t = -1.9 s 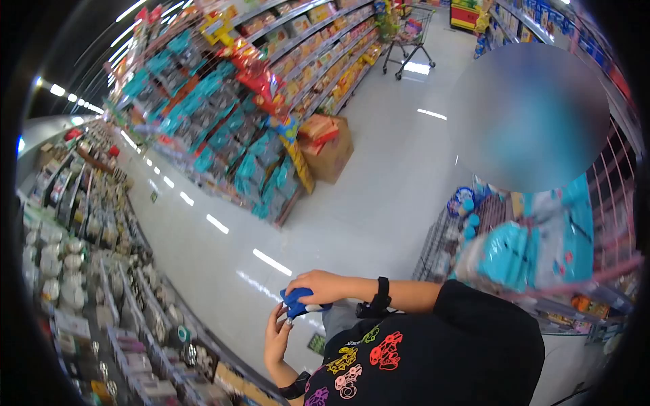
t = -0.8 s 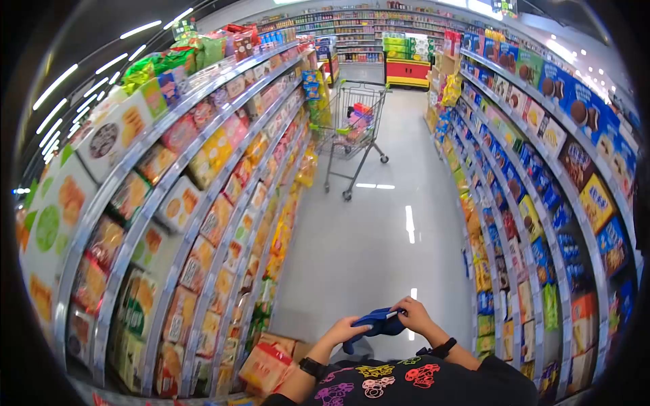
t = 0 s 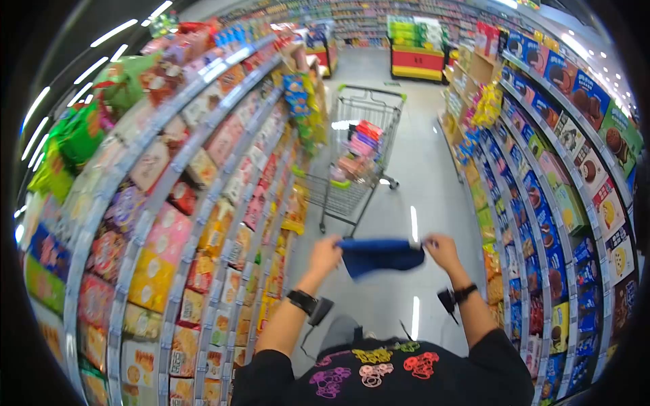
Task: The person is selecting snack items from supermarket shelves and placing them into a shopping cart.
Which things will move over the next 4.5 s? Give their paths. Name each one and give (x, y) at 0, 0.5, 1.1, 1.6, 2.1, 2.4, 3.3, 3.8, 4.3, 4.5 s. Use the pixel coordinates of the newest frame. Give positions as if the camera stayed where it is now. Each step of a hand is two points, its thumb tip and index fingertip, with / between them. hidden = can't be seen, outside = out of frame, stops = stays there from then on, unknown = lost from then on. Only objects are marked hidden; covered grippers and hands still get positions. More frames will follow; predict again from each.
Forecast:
blue cleaning cloth: (381, 256) (367, 190) (370, 151) (358, 193) (354, 200) (362, 199) (447, 159) stops
shopping cart with green corners: (351, 157) (351, 157) (351, 157) (351, 157) (351, 157) (351, 146) (382, 140) (388, 133) (387, 127) (391, 132)
left hand: (337, 248)/(341, 242) (330, 149)/(333, 151) (337, 131)/(338, 131) (348, 186)/(350, 185) (353, 190)/(354, 188) (367, 184)/(368, 182) (386, 170)/(387, 167) (363, 149)/(366, 143) (350, 127)/(352, 129) (363, 111)/(366, 111)
right hand: (426, 243)/(428, 242) (397, 143)/(397, 144) (396, 123)/(396, 121) (372, 155)/(369, 150) (361, 170)/(358, 169) (371, 165)/(369, 166) (398, 165)/(400, 166) (382, 149)/(388, 151) (373, 136)/(378, 131) (377, 139)/(381, 136)

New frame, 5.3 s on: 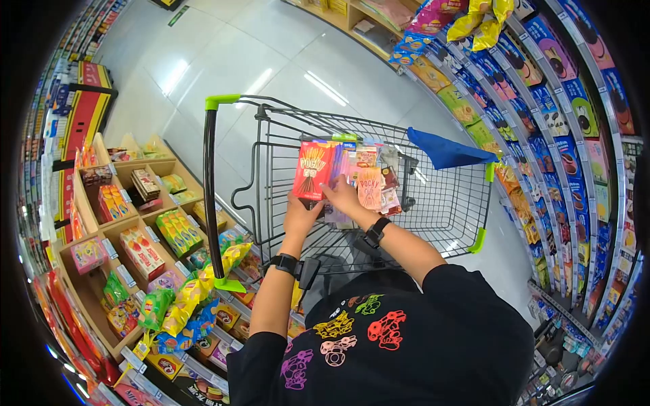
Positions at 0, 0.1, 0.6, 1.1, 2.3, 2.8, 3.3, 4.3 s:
blue cleaning cloth: (446, 151) (446, 151) (446, 151) (449, 140) (323, 370) (360, 364) (377, 347) (392, 368)
red Pocky box: (314, 171) (315, 170) (321, 177) (327, 202) (337, 397) (405, 382) (422, 369) (417, 405)
left hand: (323, 204)/(292, 190) (324, 202)/(296, 190) (322, 194)/(318, 193) (319, 221)/(335, 204) outside outside/(410, 395) (441, 393)/(427, 382) outside
right hand: (322, 187)/(335, 183) (321, 187)/(336, 182) (334, 208)/(344, 193) (427, 145)/(443, 127) outside outside (419, 398)/(409, 397) outside

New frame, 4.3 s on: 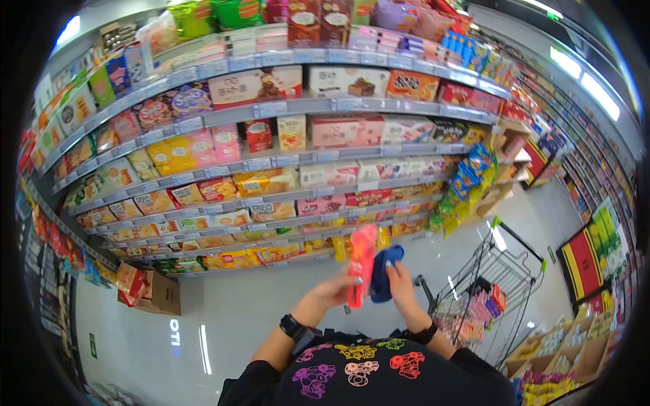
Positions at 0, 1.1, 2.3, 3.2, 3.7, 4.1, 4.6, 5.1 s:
blue cleaning cloth: (383, 273) (412, 252) (404, 285) (412, 259) (453, 342) (480, 362) (465, 371) (435, 359)
red Pocky box: (361, 266) (367, 221) (375, 250) (358, 257) (446, 300) (476, 339) (475, 361) (443, 361)
left hand: (357, 277)/(368, 258) (357, 218)/(382, 210) (379, 266)/(376, 247) (361, 271)/(359, 253) (457, 300)/(460, 290) (488, 340)/(486, 346) (493, 348)/(489, 355) (462, 355)/(450, 359)
right hand: (391, 264)/(387, 262) (417, 259)/(418, 248) (409, 271)/(409, 259) (414, 272)/(421, 254) (466, 318)/(464, 313) (487, 356)/(492, 354) (484, 366)/(481, 365) (448, 362)/(443, 367)

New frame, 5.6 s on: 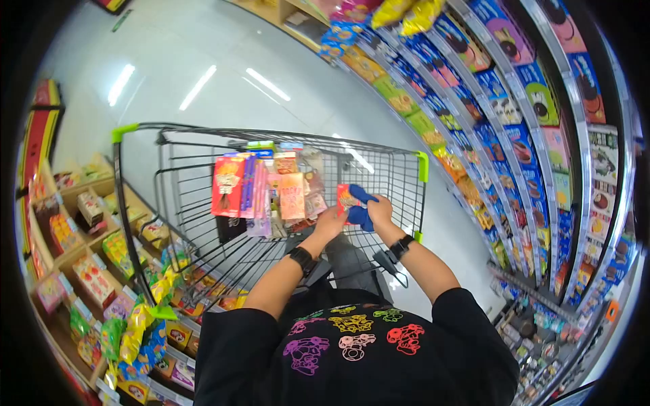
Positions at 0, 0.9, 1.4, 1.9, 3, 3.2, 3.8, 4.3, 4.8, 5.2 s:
blue cleaning cloth: (360, 208) (286, 240) (440, 319) (404, 397) (412, 397) (429, 396) outside outside (444, 402) outside
red Pocky box: (227, 186) (253, 198) (393, 293) (381, 361) (398, 396) (409, 389) (430, 401) (430, 402) (420, 397) outside
left hand: (343, 212)/(337, 205) (269, 230)/(236, 220) (404, 328)/(384, 291) (395, 384)/(372, 368) outside/(403, 400) (413, 405)/(414, 394) outside outside outside/(422, 404) outside
right hand: (368, 200)/(367, 198) (272, 215)/(273, 215) (430, 331)/(442, 311) (407, 391)/(406, 401) (415, 402)/(413, 391) (433, 400)/(430, 392) outside outside (447, 405)/(445, 401) outside/(437, 405)

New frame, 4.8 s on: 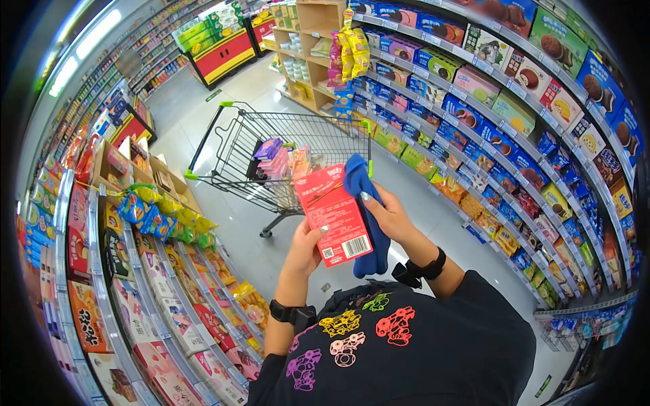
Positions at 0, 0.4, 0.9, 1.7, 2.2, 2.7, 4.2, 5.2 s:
blue cleaning cloth: (368, 218) (356, 234) (308, 256) (319, 260) (334, 168) (335, 161) (310, 182) (313, 155)
red Pocky box: (333, 215) (295, 211) (290, 225) (307, 247) (317, 166) (323, 152) (340, 179) (340, 179)
left hand: (324, 223)/(328, 210) (286, 209)/(297, 198) (277, 227)/(296, 214) (291, 227)/(303, 223) (312, 147)/(324, 152) (311, 140)/(321, 145) (296, 179)/(299, 182) (290, 158)/(306, 158)
right hand: (361, 199)/(352, 186) (357, 227)/(349, 210) (322, 261)/(298, 247) (302, 240)/(303, 230) (320, 164)/(322, 158) (329, 144)/(329, 149) (300, 178)/(309, 184) (310, 163)/(314, 161)

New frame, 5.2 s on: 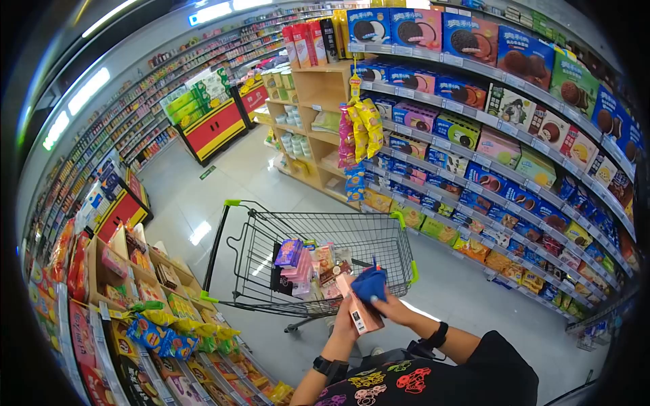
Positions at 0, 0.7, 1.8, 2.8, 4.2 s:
blue cleaning cloth: (370, 286) (378, 316) (364, 337) (330, 316) (361, 317)
peach-pink Pocky box: (357, 302) (362, 329) (338, 317) (319, 297) (332, 283)
left hand: (344, 294)/(360, 289) (355, 317)/(375, 308) (326, 311)/(329, 299) (305, 297)/(335, 291) (325, 278)/(322, 267)
right hand: (372, 299)/(370, 291) (369, 340)/(364, 316) (364, 323)/(355, 316) (331, 341)/(320, 315) (366, 298)/(358, 293)

